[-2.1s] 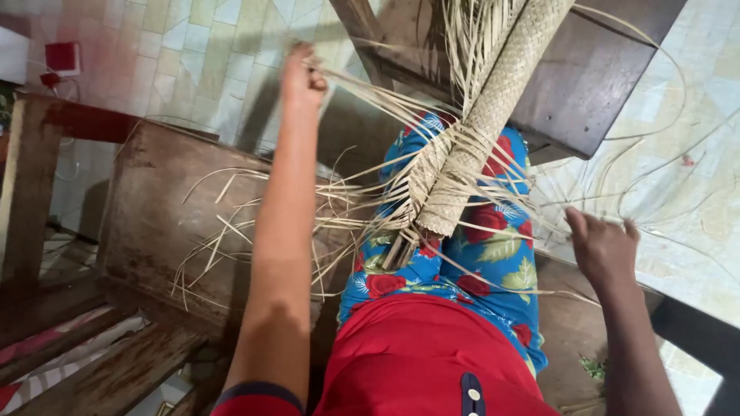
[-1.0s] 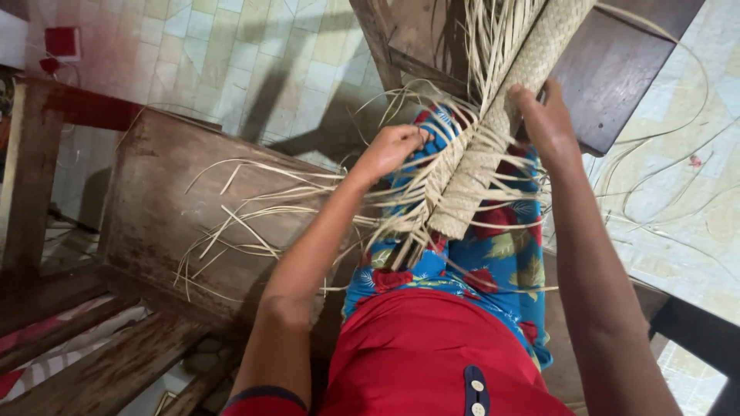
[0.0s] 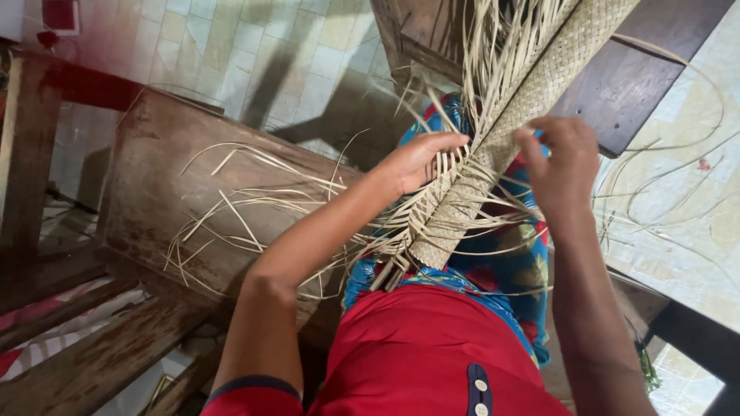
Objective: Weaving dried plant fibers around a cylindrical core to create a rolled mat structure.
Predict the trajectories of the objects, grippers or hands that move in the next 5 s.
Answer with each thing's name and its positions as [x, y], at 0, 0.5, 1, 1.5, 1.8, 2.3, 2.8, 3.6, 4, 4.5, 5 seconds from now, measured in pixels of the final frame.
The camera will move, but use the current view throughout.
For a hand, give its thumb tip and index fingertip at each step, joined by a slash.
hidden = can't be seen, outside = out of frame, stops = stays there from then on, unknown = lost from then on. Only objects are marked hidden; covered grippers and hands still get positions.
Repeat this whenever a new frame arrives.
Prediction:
left hand: [464, 135]/[459, 141] [466, 163]/[461, 140] [453, 187]/[414, 190] [316, 217]/[331, 235] [351, 179]/[310, 140] [432, 163]/[430, 153] [430, 168]/[432, 167] [438, 174]/[438, 177] [440, 174]/[439, 176] [443, 173]/[442, 163] [441, 171]/[446, 165]
right hand: [514, 130]/[528, 125] [470, 150]/[472, 146] [381, 315]/[352, 315] [472, 149]/[470, 146] [471, 149]/[470, 143] [468, 151]/[471, 148] [434, 154]/[443, 156] [471, 174]/[474, 175] [456, 177]/[453, 185] [459, 119]/[472, 119] [466, 165]/[463, 158]

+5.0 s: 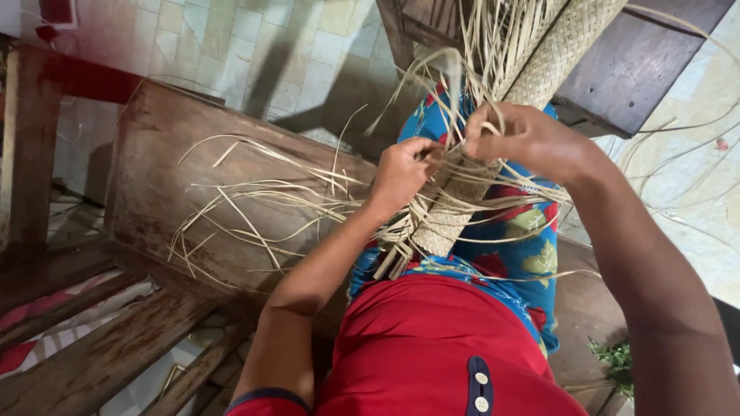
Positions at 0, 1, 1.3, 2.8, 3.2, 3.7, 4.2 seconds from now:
left hand: [442, 157]/[447, 151] [449, 156]/[443, 162] [454, 153]/[450, 147] [461, 142]/[458, 135] [465, 148]/[456, 150] [459, 140]/[456, 152] [468, 140]/[458, 137]
right hand: [466, 149]/[464, 142] [461, 153]/[474, 156] [471, 97]/[471, 104] [474, 127]/[497, 123] [469, 167]/[507, 157] [480, 143]/[506, 163] [486, 93]/[498, 102]

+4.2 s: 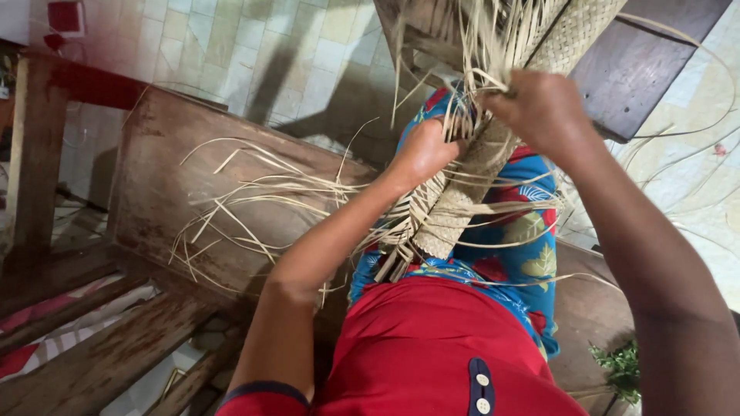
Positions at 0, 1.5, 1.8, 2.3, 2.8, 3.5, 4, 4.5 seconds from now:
rolled woven mat with loose fiber strands: [498, 141] [498, 137] [501, 128] [512, 127] [513, 120] [500, 122] [492, 140] [491, 137]
left hand: [467, 142]/[457, 140] [465, 134]/[467, 128] [475, 135]/[469, 133] [466, 110]/[467, 107] [353, 17]/[349, 21] [325, 31]/[330, 57] [450, 118]/[455, 127] [461, 117]/[456, 124]
right hand: [484, 97]/[497, 105] [476, 133]/[495, 129] [535, 117]/[603, 65] [475, 183]/[497, 138] [558, 214]/[553, 222] [648, 195]/[658, 183] [518, 144]/[518, 136] [474, 132]/[473, 126]

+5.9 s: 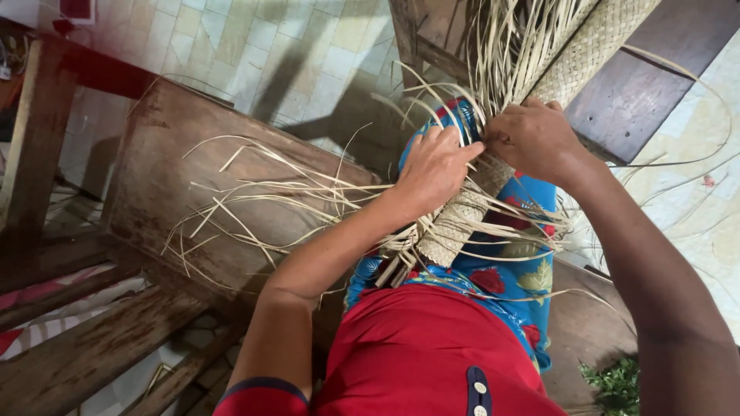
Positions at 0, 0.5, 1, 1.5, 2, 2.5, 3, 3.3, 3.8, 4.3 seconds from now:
left hand: [461, 164]/[478, 150] [461, 163]/[473, 151] [460, 161]/[473, 149] [459, 157]/[470, 152] [471, 110]/[462, 106] [464, 163]/[454, 167] [269, 233]/[263, 234] [327, 184]/[321, 188] [454, 164]/[446, 170] [446, 169]/[453, 165]
right hand: [492, 140]/[491, 135] [487, 142]/[490, 138] [488, 136]/[483, 130] [490, 142]/[491, 126] [440, 129]/[431, 125] [493, 147]/[495, 136] [486, 146]/[488, 142] stops

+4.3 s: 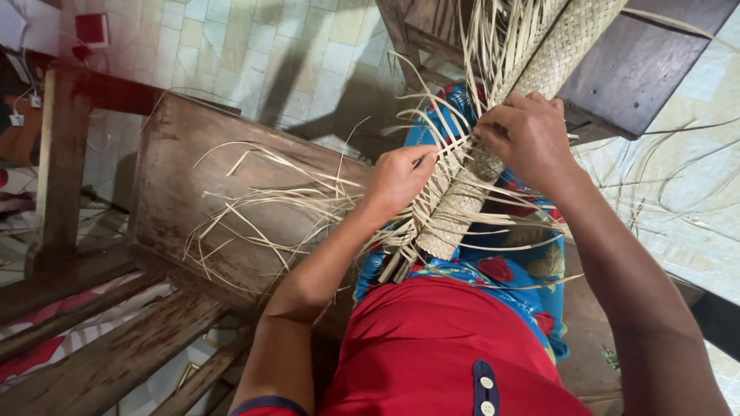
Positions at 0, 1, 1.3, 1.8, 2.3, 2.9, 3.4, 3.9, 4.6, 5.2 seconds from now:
left hand: [437, 159]/[445, 154] [441, 160]/[444, 160] [445, 159]/[445, 161] [453, 163]/[454, 151] [455, 154]/[448, 155] [464, 154]/[458, 150] [463, 148]/[455, 152] [461, 139]/[466, 128] [464, 139]/[464, 142] [469, 134]/[468, 128]
right hand: [479, 133]/[483, 127] [445, 212]/[456, 207] [458, 171]/[467, 170] [468, 99]/[467, 109] [465, 161]/[487, 160] [459, 106]/[473, 122] [468, 165]/[486, 157] [481, 98]/[494, 106] [483, 153]/[504, 142] [476, 132]/[490, 115]

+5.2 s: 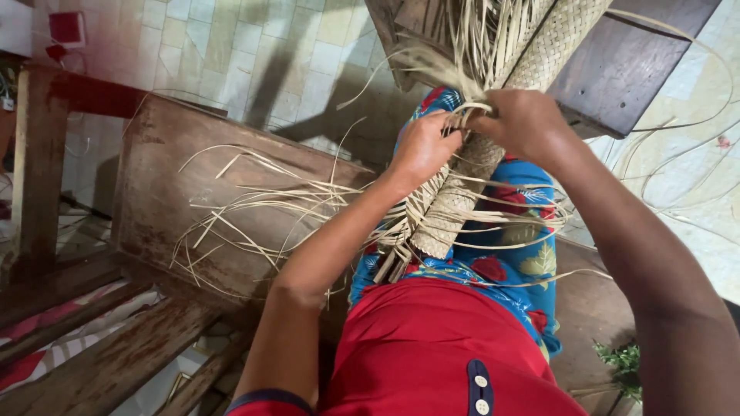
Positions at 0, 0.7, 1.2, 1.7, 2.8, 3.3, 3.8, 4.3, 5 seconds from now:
rolled woven mat with loose fiber strands: [489, 139] [491, 138] [492, 138] [492, 138] [504, 130] [499, 133] [495, 140] stops
left hand: [463, 133]/[461, 127] [461, 132]/[465, 133] [460, 129]/[455, 129] [477, 126]/[465, 133] [469, 125]/[464, 124] [388, 43]/[389, 48] [279, 33]/[294, 54] [449, 125]/[459, 131] [465, 122]/[455, 118]
right hand: [470, 131]/[484, 114] [487, 112]/[507, 125] [481, 108]/[508, 114] [512, 105]/[562, 25] [451, 166]/[467, 125] [493, 201]/[523, 171] [566, 238]/[565, 242] [581, 163]/[591, 147] [493, 132]/[493, 125]

